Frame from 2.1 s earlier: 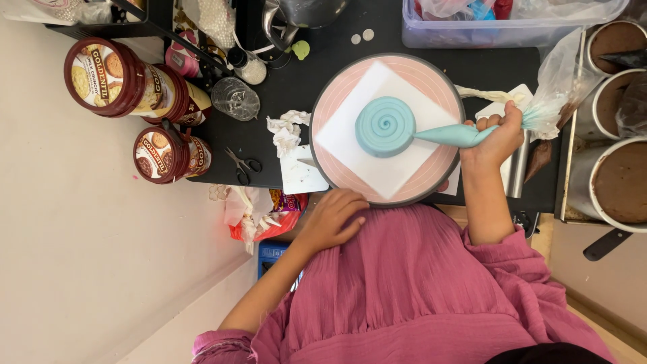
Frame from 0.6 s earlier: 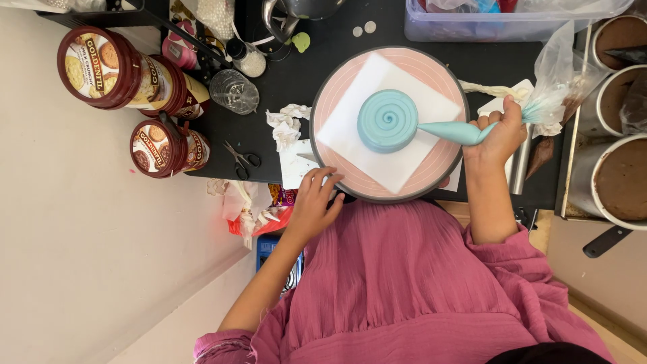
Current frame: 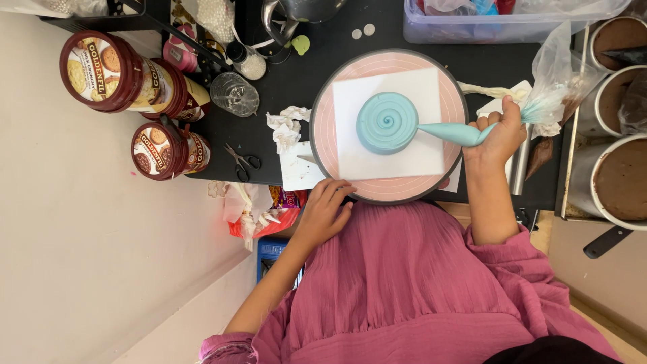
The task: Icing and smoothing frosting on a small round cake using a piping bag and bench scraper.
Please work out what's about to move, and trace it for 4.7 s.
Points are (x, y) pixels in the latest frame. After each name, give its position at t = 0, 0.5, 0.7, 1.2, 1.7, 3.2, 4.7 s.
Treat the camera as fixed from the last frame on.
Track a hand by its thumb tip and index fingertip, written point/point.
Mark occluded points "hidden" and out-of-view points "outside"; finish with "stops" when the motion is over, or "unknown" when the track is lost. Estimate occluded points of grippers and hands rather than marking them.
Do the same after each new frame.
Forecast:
pink turntable carrying a blue cake on a white board: (389, 126) (392, 127) (393, 127) (402, 129) (410, 123) stops
piping bag of blue frosting: (492, 129) (500, 125) (561, 119) (617, 94) (629, 67) (624, 62) (624, 62)
black-handled offset spatula: (611, 240) (611, 240) (611, 240) (611, 240) (611, 240) (611, 240) (564, 297)
left hand: (351, 202)/(356, 189) (349, 199)/(355, 189) (340, 188)/(340, 177) (337, 172)/(337, 164) (328, 181)/(326, 171) (324, 160)/(328, 146) outside
right hand: (510, 96)/(518, 113) (521, 92)/(516, 121) (597, 94)/(575, 111) (610, 97)/outside (609, 71)/(636, 53) outside (544, 318)/(544, 308)

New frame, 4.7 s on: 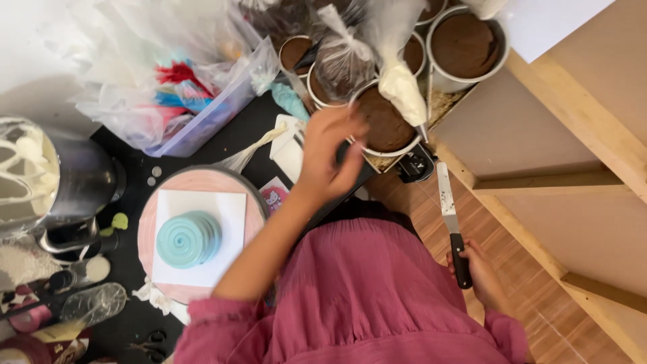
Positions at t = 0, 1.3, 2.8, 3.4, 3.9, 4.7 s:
black-handled offset spatula: (452, 224) (481, 177) (349, 204) (317, 142) (338, 178) (359, 163)
white paper tissue: hidden outside (298, 161) (329, 170) (315, 149) (325, 172)
left hand: (359, 145)/(359, 129) (345, 16)/outside (284, 148)/(282, 151) (314, 160)/(319, 146) (311, 148)/(290, 162) (313, 177)/(305, 166)
right hand: (461, 251)/(455, 243) (465, 219)/(468, 207) (366, 231)/(364, 222) (351, 188)/(347, 170) (346, 196)/(353, 184) (392, 192)/(372, 191)

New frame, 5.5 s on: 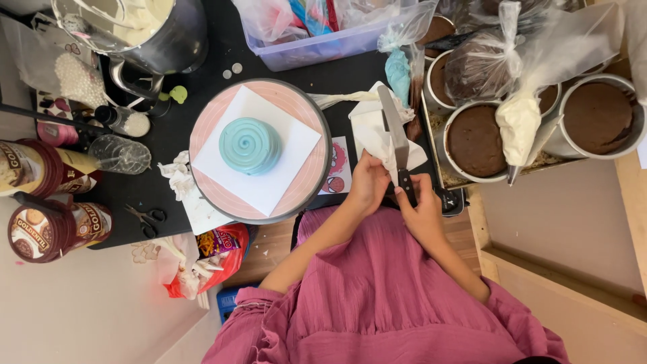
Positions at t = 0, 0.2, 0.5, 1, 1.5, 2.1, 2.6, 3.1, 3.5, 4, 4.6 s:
pink turntable carrying a blue cake on a white board: (260, 151) (260, 151) (260, 151) (260, 151) (260, 151) (260, 151) (260, 151) (250, 168) (251, 170) stops
black-handled offset spatula: (398, 147) (398, 147) (403, 155) (434, 184) (446, 173) (379, 151) (336, 175) (283, 174) (287, 180) (282, 186) (280, 190)
white paper tissue: (379, 140) (386, 140) (392, 144) (370, 124) hidden hidden hidden hidden hidden hidden hidden
left hand: (383, 156)/(383, 138) (398, 167)/(384, 147) (402, 150)/(378, 151) (373, 123)/(358, 130) (322, 162)/(324, 160) (313, 196)/(310, 193) (271, 241)/(267, 234) (319, 230)/(316, 219) (322, 247)/(330, 238) (308, 255)/(315, 246) (303, 255)/(311, 247)
right hand: (395, 190)/(407, 180) (397, 191)/(411, 180) (409, 195)/(421, 183) (447, 231)/(459, 215) (443, 204)/(443, 193) (399, 179)/(388, 178) (352, 196)/(358, 180) (303, 185)/(307, 169) (308, 187)/(307, 176) (304, 191)/(303, 184) (299, 193)/(301, 190)

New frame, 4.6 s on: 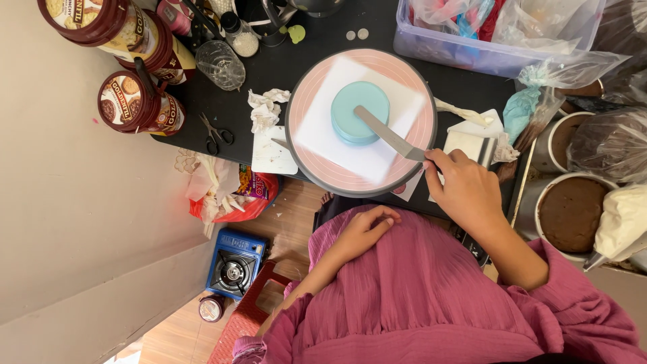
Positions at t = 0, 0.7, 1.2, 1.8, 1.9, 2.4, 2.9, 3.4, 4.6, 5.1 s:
black-handled offset spatula: (410, 151) (408, 153) (409, 154) (409, 154) (409, 154) (409, 155) (408, 156) (408, 159) (535, 214) (550, 233)
steel bench scraper: (469, 148) (469, 148) (469, 148) (469, 148) (469, 148) (469, 148) (469, 148) (469, 148) (469, 148) (471, 161)
left hand: (390, 223)/(399, 219) (391, 221)/(401, 218) (393, 220)/(402, 217) (392, 220)/(401, 218) (392, 220)/(401, 218) (394, 220)/(403, 218) (396, 219)/(405, 217) (398, 218)/(407, 215) (469, 210)/(481, 211) (487, 196)/(487, 198)
right hand: (432, 163)/(430, 161) (431, 166)/(429, 163) (432, 167)/(430, 164) (432, 168)/(431, 164) (432, 169)/(431, 164) (431, 169)/(430, 164) (431, 170)/(430, 165) (429, 173)/(429, 167) (514, 241)/(529, 239) (522, 258)/(525, 252)

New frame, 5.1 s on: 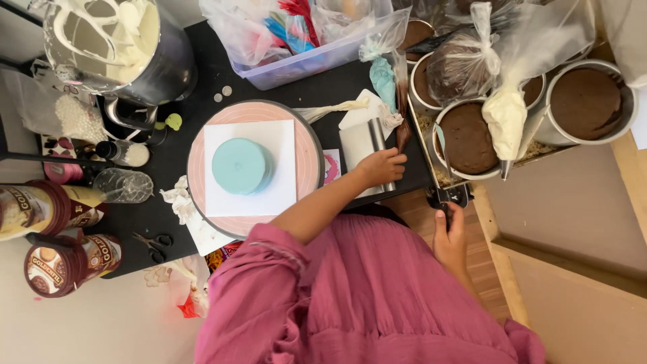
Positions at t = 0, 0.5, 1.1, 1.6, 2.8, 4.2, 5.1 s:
pink turntable carrying a blue cake on a white board: (256, 169) (256, 169) (256, 169) (256, 169) (247, 180) (248, 174) (253, 174)
black-handled offset spatula: (446, 180) (379, 169) hidden hidden (307, 190) stops
steel bench scraper: (366, 152) (348, 150) (385, 168) (343, 146) (223, 185) (230, 186) (238, 185)
left hand: (394, 172)/(396, 174) (328, 149)/(317, 125) (331, 179)/(332, 174) (298, 244)/(293, 230) (199, 245)/(185, 236) (248, 250)/(238, 242) (269, 259)/(264, 251)
right hand: (438, 214)/(441, 206) (382, 193)/(391, 186) (367, 214)/(374, 183) (356, 172)/(362, 139) (248, 193)/(253, 203) (256, 202)/(254, 197) (264, 201)/(255, 189)

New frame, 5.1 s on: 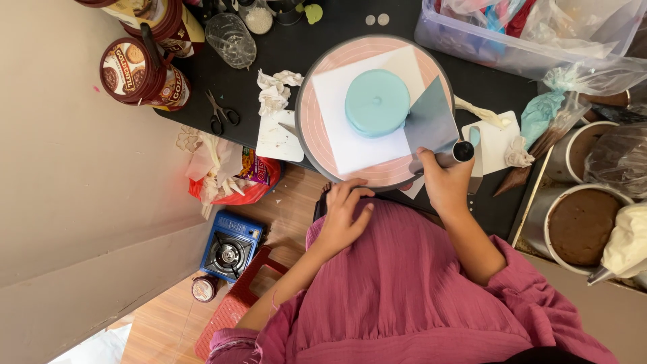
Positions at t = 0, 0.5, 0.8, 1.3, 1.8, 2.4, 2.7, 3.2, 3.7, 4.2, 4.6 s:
left hand: (370, 204)/(371, 193) (372, 207)/(373, 195) (346, 182)/(341, 170) (347, 186)/(342, 172) (350, 185)/(344, 171) (363, 192)/(358, 178) (361, 190)/(356, 176) (361, 190)/(357, 178) (359, 189)/(359, 182) (364, 194)/(363, 186) (375, 202)/(375, 192)
right hand: (424, 153)/(428, 136) (420, 157)/(430, 136) (416, 156)/(424, 139) (415, 158)/(423, 140) (417, 160)/(424, 141) (416, 161)/(422, 141) (417, 162)/(423, 142) (416, 162)/(422, 145) (414, 161)/(421, 146) (412, 162)/(419, 147) (417, 163)/(424, 147)

